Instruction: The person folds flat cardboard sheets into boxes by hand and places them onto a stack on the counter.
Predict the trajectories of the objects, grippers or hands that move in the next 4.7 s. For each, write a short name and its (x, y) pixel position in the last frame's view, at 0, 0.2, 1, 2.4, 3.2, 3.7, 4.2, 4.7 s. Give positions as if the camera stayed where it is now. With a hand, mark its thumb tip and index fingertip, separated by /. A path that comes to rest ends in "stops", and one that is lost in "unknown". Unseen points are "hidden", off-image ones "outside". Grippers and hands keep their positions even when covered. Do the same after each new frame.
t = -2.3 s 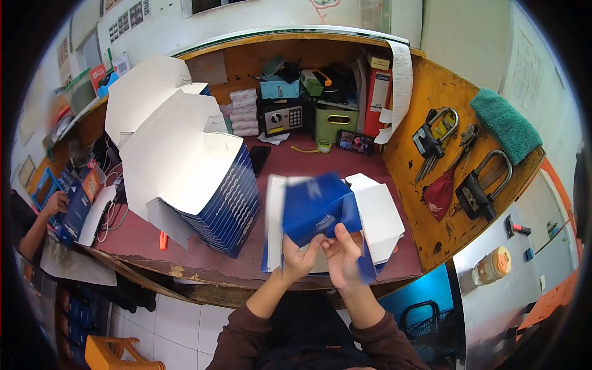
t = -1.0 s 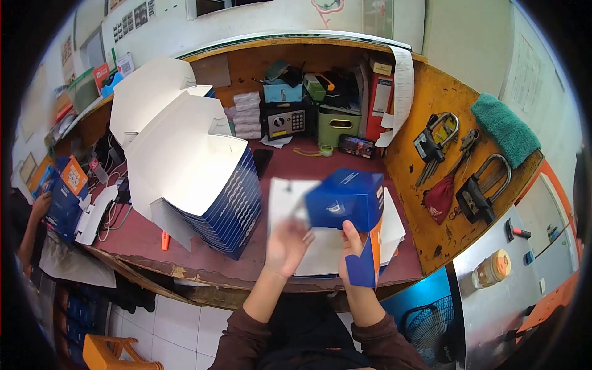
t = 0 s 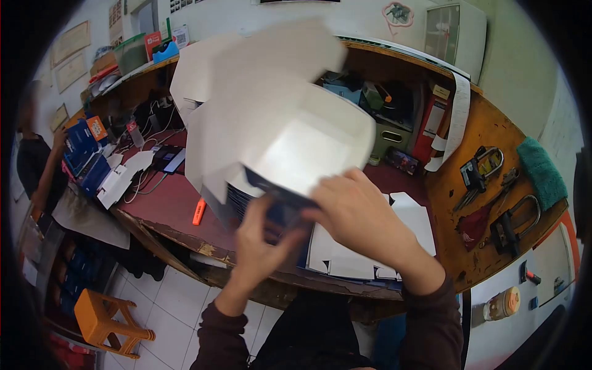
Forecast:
blue cardboard box with white interior: (291, 139) (234, 141) (244, 142) (257, 148) (251, 142) stops
blue cardboard box with white interior: (356, 250) (356, 250) (356, 250) (356, 250) (368, 233) (381, 175) (378, 222) (432, 247)
left hand: (297, 226)/(276, 196) (241, 208)/(239, 201) (244, 200)/(251, 195) (274, 188)/(259, 186) (363, 251)/(357, 249) (392, 230)/(388, 207) (404, 259)/(405, 237) (391, 236)/(401, 231)
right hand: (309, 216)/(320, 207) (251, 195)/(265, 184) (262, 194)/(270, 185) (283, 115)/(297, 125) (357, 274)/(351, 265) (422, 257)/(414, 247) (435, 269)/(429, 260) (384, 271)/(403, 257)

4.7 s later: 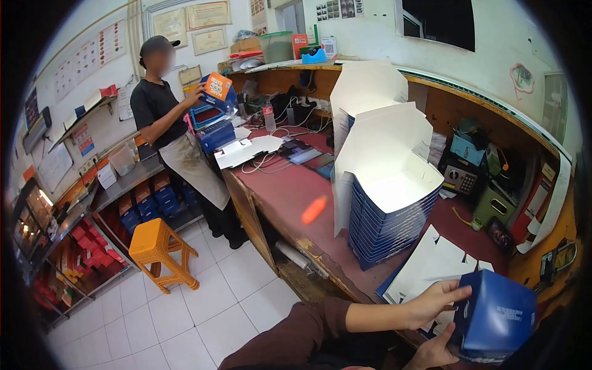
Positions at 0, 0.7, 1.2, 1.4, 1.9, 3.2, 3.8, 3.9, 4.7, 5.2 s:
blue cardboard box with white interior: (492, 316) (484, 279) (487, 266) (482, 262) (479, 285) (470, 296) (456, 207) (429, 179) (397, 158) (390, 158)
left hand: (469, 290)/(476, 291) (442, 324)/(449, 332) (463, 328)/(470, 309) (464, 312)/(469, 311) (457, 322)/(465, 303) (433, 338)/(426, 330) (417, 267)/(418, 237) (387, 224)/(386, 210) (375, 207)/(379, 204) (350, 190)/(359, 181)
right hand: (446, 322)/(466, 316) (489, 336)/(489, 321) (485, 322)/(486, 310) (500, 324)/(490, 304) (477, 325)/(480, 319) (470, 304)/(483, 292) (432, 274)/(443, 263) (421, 239)/(431, 230) (377, 190)/(385, 190) (368, 187)/(384, 196)

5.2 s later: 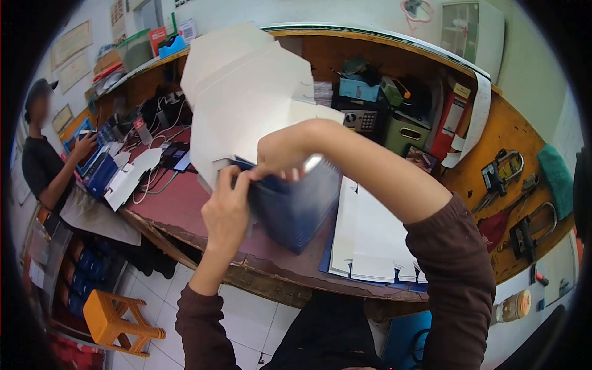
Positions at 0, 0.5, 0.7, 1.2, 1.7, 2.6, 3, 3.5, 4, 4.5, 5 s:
blue cardboard box with white interior: (273, 129) (280, 147) (284, 144) (290, 142) stops
blue cardboard box with white interior: (379, 236) (379, 236) (379, 236) (379, 236) (379, 236) (379, 236) (379, 236) (379, 236) (379, 236) (379, 236) (399, 226)
black smartphone: (332, 148) (332, 148) (332, 148) (332, 148) (332, 148) (347, 149) (351, 145) (352, 144) (350, 146) (342, 153) (340, 156)
left hand: (238, 188)/(244, 173) (306, 204)/(265, 158) (301, 203)/(264, 173) (362, 259)/(353, 226) (362, 254)/(355, 227) (357, 252)/(350, 230) (356, 253)/(349, 233) (355, 253)/(350, 236) (354, 254)/(351, 240) (354, 257)/(352, 249) (384, 275)/(390, 247)
right hand: (256, 179)/(281, 180) (292, 111)/(303, 113) (328, 78)/(318, 110) (313, 159)/(323, 147) (320, 150)/(342, 138) (355, 137)/(353, 140) (362, 132)/(356, 138) (363, 129)/(358, 135) (348, 134)/(354, 135) (344, 143)/(346, 148) (398, 252)/(389, 240)

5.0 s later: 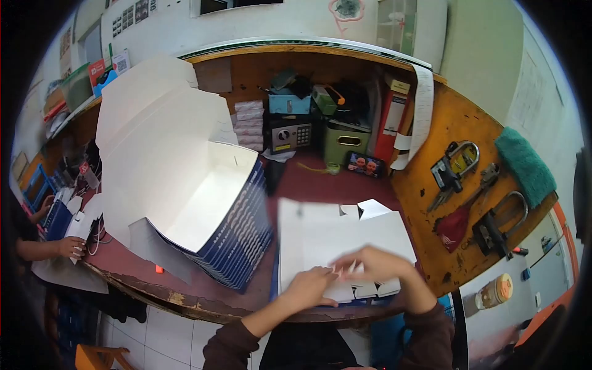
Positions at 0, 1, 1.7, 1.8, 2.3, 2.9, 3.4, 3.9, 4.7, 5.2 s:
blue cardboard box with white interior: (342, 250) (371, 254) (400, 268) (400, 267) (351, 278) (352, 265) (350, 243) (356, 249) (338, 221) (149, 164)
left hand: (337, 300)/(338, 270) (397, 291)/(398, 280) (358, 303)/(360, 269) (339, 286)/(354, 277) (287, 290)/(319, 270) (355, 307)/(357, 296) (347, 295)/(345, 284) (327, 296)/(324, 290) (303, 288)/(291, 260) (180, 259)/(182, 253)
right hand: (343, 280)/(332, 267) (427, 296)/(437, 295) (357, 326)/(380, 299) (341, 317)/(362, 299) (420, 300)/(404, 289) (395, 301)/(396, 276) (378, 288)/(386, 279) (365, 281)/(364, 266) (322, 322)/(332, 312) (151, 244)/(178, 209)

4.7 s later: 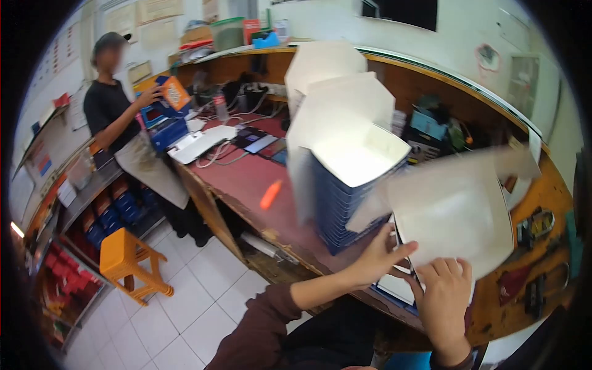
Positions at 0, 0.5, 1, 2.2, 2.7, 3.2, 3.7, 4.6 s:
blue cardboard box with white interior: (449, 217) (343, 114) (357, 132) (358, 141) (349, 141) (352, 132) stops
blue cardboard box with white interior: (425, 247) (425, 247) (425, 247) (425, 247) (425, 247) (420, 258) (445, 243) (464, 261)
left hand: (415, 246)/(409, 229) (343, 184)/(348, 181) (343, 182)/(345, 179) (367, 199)/(354, 165) (365, 195)/(349, 170) (397, 305)/(416, 284) (436, 239)/(428, 244) (458, 279)/(460, 260)
right hand: (413, 279)/(426, 271) (353, 155)/(371, 148) (353, 178)/(367, 173) (375, 112)/(388, 116) (411, 102)/(403, 112) (454, 264)/(436, 269) (402, 290)/(407, 281) (489, 322)/(490, 300)

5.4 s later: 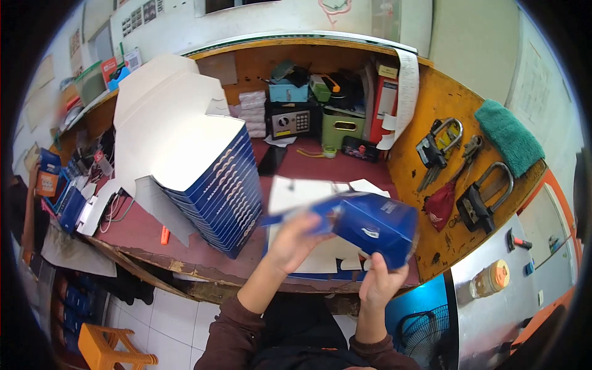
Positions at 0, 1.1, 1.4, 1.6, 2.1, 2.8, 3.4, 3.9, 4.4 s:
blue cardboard box with white interior: (361, 225) (354, 235) (365, 220) (334, 213) (329, 209) (341, 229) (173, 146) (138, 146) (135, 146)
left hand: (307, 209)/(328, 207) (313, 265)/(342, 248) (350, 261)/(348, 237) (324, 249)/(323, 239) (319, 245)/(318, 228) (307, 264)/(290, 265) (185, 210)/(173, 191) (167, 197)/(165, 193) (174, 199)/(174, 193)
right hand: (376, 253)/(391, 241) (387, 265)/(385, 246) (394, 252)/(387, 238) (408, 240)/(401, 230) (352, 247)/(356, 243) (344, 239)/(358, 221) (219, 194)/(220, 175) (177, 184)/(188, 163) (167, 182)/(183, 172)

